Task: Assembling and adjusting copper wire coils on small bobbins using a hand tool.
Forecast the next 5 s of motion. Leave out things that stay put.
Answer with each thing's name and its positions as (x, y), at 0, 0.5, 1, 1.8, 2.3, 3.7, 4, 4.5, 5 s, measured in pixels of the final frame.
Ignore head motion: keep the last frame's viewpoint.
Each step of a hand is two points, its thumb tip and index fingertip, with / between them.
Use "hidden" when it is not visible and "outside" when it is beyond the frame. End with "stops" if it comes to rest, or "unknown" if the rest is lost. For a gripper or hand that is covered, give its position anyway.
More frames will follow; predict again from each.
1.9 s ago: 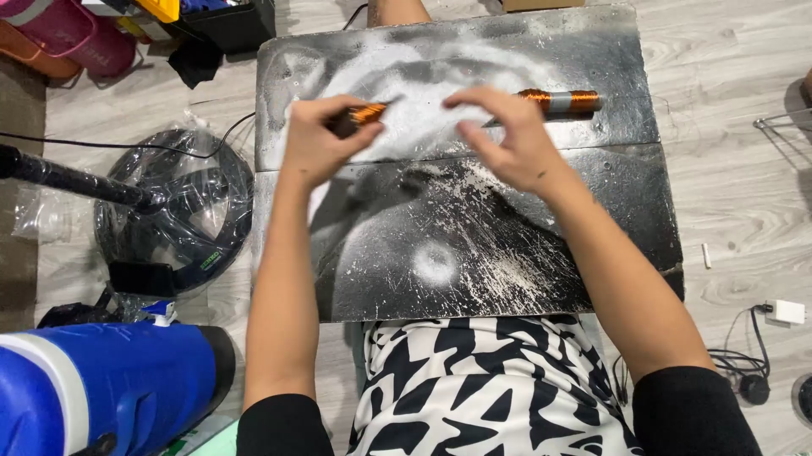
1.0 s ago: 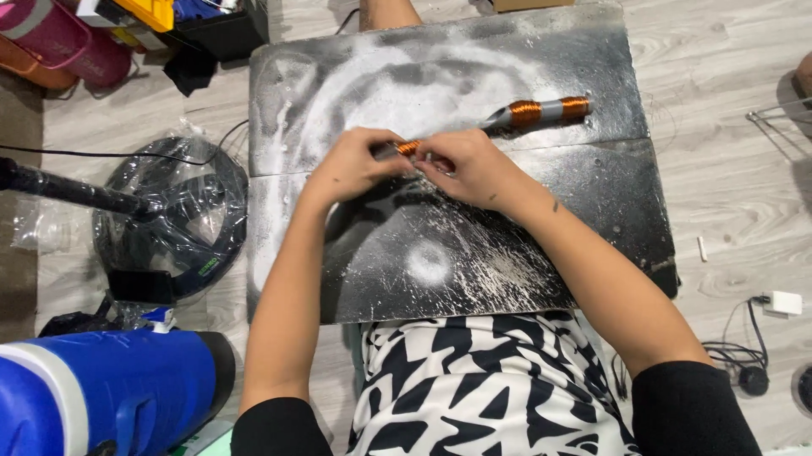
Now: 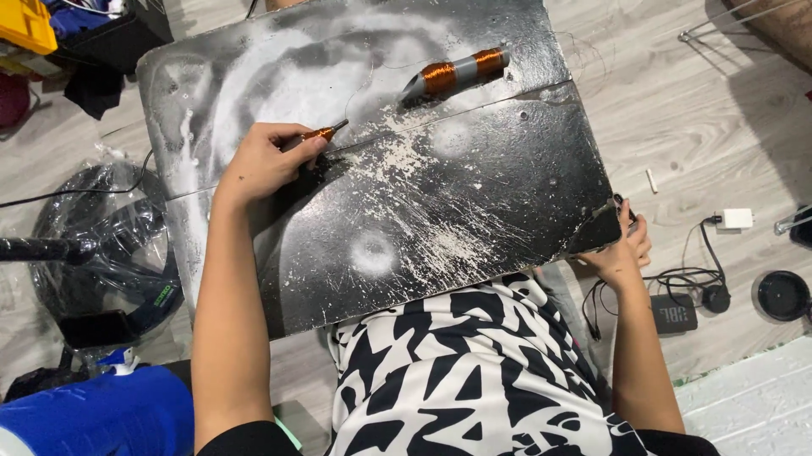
tapered bobbin wound with copper wire: (320, 134) (316, 138) (316, 139) (316, 137) (316, 137) (314, 138) (313, 139) (309, 137) (293, 137)
left hand: (321, 142)/(321, 148) (319, 146)/(318, 153) (319, 145)/(318, 156) (315, 144)/(318, 154) (317, 144)/(317, 155) (315, 147)/(315, 156) (314, 145)/(314, 154) (314, 149)/(316, 145) (307, 149)/(300, 144)
right hand: (573, 256)/(628, 198) (588, 226)/(637, 204) (605, 213)/(642, 188) (607, 238)/(615, 231) (599, 243)/(613, 218) (612, 239)/(635, 211) (603, 243)/(613, 228) (627, 138)/(630, 117) (330, 150)/(334, 142)

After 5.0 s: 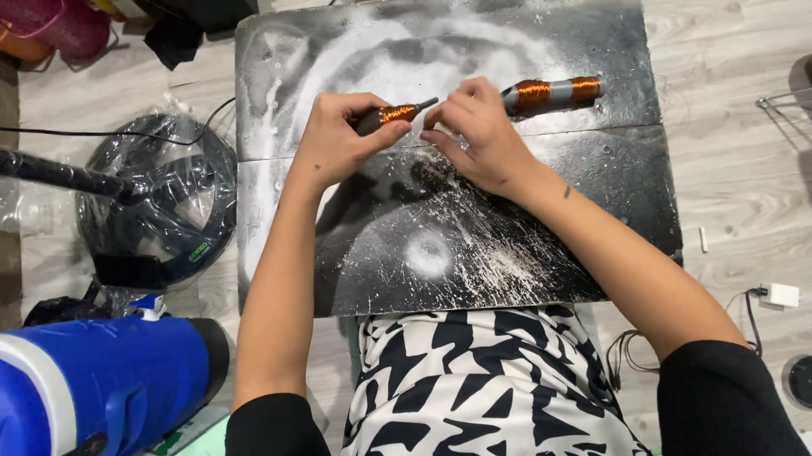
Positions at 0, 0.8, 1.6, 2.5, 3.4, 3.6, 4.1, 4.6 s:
tapered bobbin wound with copper wire: (395, 115) (376, 105) (393, 108) (411, 157) (425, 178) (403, 129) (425, 176) (412, 144)
left hand: (406, 129)/(397, 123) (391, 112)/(383, 119) (400, 140)/(386, 130) (412, 182)/(405, 166) (417, 204)/(412, 187) (409, 156)/(396, 149) (415, 201)/(409, 185) (412, 173)/(403, 159)
right hand: (424, 135)/(430, 128) (404, 122)/(395, 124) (426, 146)/(419, 146) (421, 129)/(413, 127) (429, 126)/(421, 124) (430, 132)/(424, 136) (429, 127)/(424, 127) (428, 140)/(421, 137)

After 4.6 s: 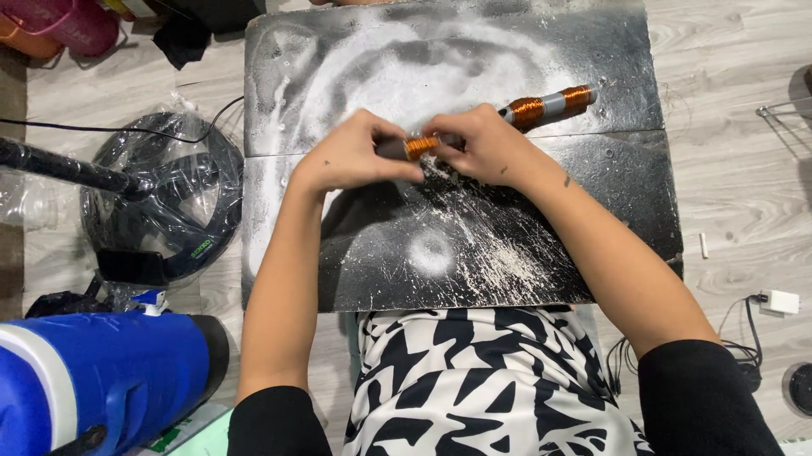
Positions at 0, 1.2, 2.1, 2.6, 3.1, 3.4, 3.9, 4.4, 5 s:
tapered bobbin wound with copper wire: (416, 147) (406, 124) (403, 118) (300, 77) (276, 113) (257, 142) (413, 127) (418, 172) (407, 138)
grey pipe with two copper wire coils: (546, 108) (546, 108) (513, 107) (514, 113) (533, 98) (540, 100) stops
left hand: (417, 176)/(408, 162) (408, 153)/(399, 148) (415, 129)/(405, 125) (315, 81)/(312, 80) (8, 135)/(12, 122) (285, 163)/(277, 123) (424, 142)/(408, 127) (421, 197)/(413, 175) (413, 166)/(401, 150)
right hand: (433, 144)/(425, 141) (432, 150)/(430, 153) (445, 140)/(446, 128) (513, 134)/(506, 103) (536, 122)/(527, 89) (509, 114)/(463, 81) (440, 160)/(419, 116) (430, 153)/(428, 151) (429, 152)/(427, 152)

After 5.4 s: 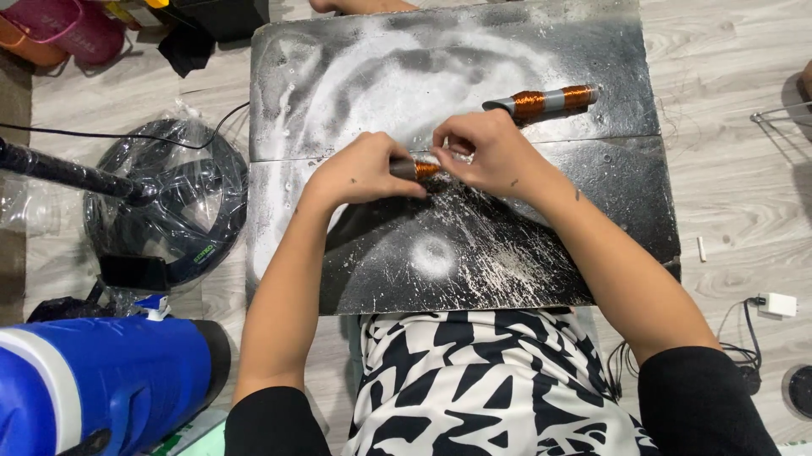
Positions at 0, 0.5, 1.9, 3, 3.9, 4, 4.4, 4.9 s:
tapered bobbin wound with copper wire: (421, 170) (412, 173) (411, 119) (396, 96) (400, 100) (396, 97) (370, 88) (392, 103)
left hand: (419, 196)/(407, 181) (411, 201)/(405, 186) (413, 127)/(415, 129) (408, 103)/(404, 108) (418, 106)/(405, 99) (415, 103)/(400, 96) (389, 91)/(377, 84) (412, 112)/(398, 97)
right hand: (437, 147)/(437, 147) (428, 150)/(421, 148) (426, 144)/(425, 140) (449, 112)/(444, 106) (451, 112)/(445, 109) (448, 114)/(441, 116) (440, 129)/(429, 125) (432, 140)/(429, 130)

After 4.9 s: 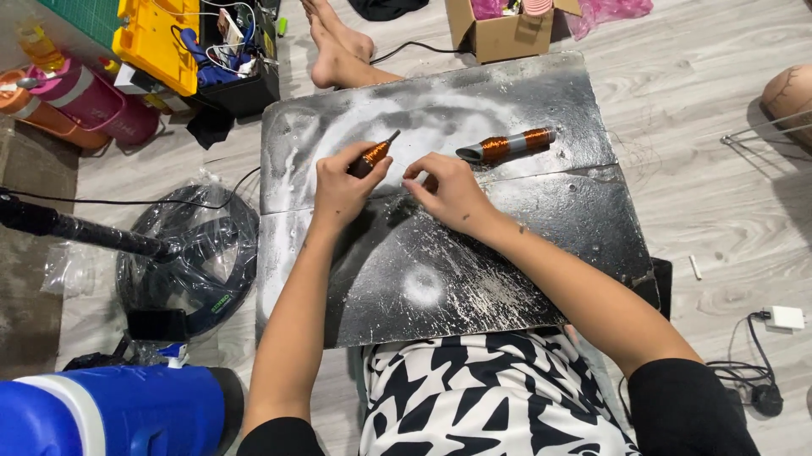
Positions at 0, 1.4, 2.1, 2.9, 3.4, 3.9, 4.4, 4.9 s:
tapered bobbin wound with copper wire: (374, 155) (391, 177) (412, 211) (382, 169) (409, 201) (404, 172) (381, 162) (88, 130)
grey pipe with two copper wire coils: (507, 147) (507, 147) (507, 147) (507, 147) (507, 147) (507, 147) (479, 176) (509, 151)
left hand: (391, 161)/(379, 149) (397, 194)/(388, 187) (408, 227)/(400, 223) (391, 189)/(383, 181) (412, 218)/(400, 220) (411, 178)/(406, 183) (394, 172)/(385, 166) (109, 124)/(120, 145)
right hand: (412, 182)/(408, 174) (417, 188)/(419, 190) (419, 185)/(419, 187) (413, 174)/(410, 177) (419, 187)/(420, 189) (427, 184)/(422, 185) (489, 190)/(480, 167) (524, 164)/(512, 144)

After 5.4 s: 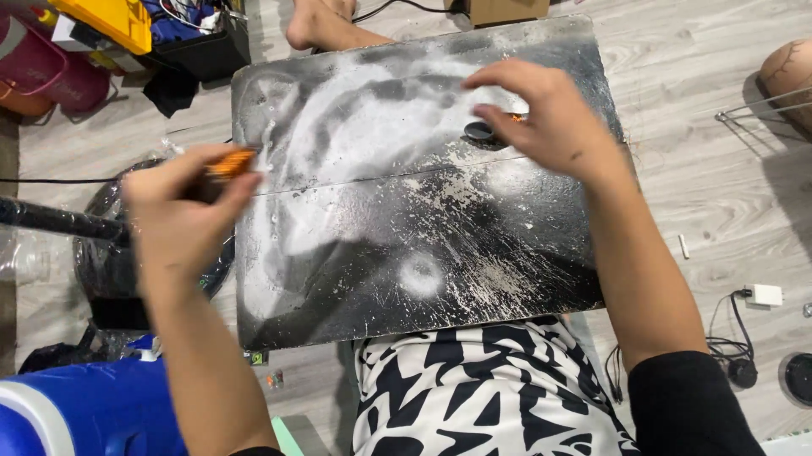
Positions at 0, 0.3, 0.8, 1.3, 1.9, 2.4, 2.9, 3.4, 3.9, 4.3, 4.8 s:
tapered bobbin wound with copper wire: (228, 166) (376, 175) (402, 221) (384, 205) (383, 198) (381, 169) (396, 184) (418, 211) (403, 176) (399, 179) (400, 160)
left hand: (261, 172)/(241, 145) (390, 188)/(370, 172) (393, 242)/(388, 224) (385, 231)/(376, 213) (389, 228)/(374, 211) (383, 200)/(368, 193) (402, 217)/(383, 205) (409, 240)/(395, 227) (403, 208)/(385, 203) (404, 206)/(391, 195) (409, 165)/(397, 173)
right hand: (474, 111)/(465, 84) (395, 205)/(375, 179) (409, 187)/(405, 190) (396, 181)/(390, 183) (404, 198)/(387, 194) (406, 206)/(400, 207) (415, 188)/(411, 191) (420, 171)/(417, 171) (424, 171)/(408, 167) (418, 177)/(414, 176) (419, 175)/(412, 174)

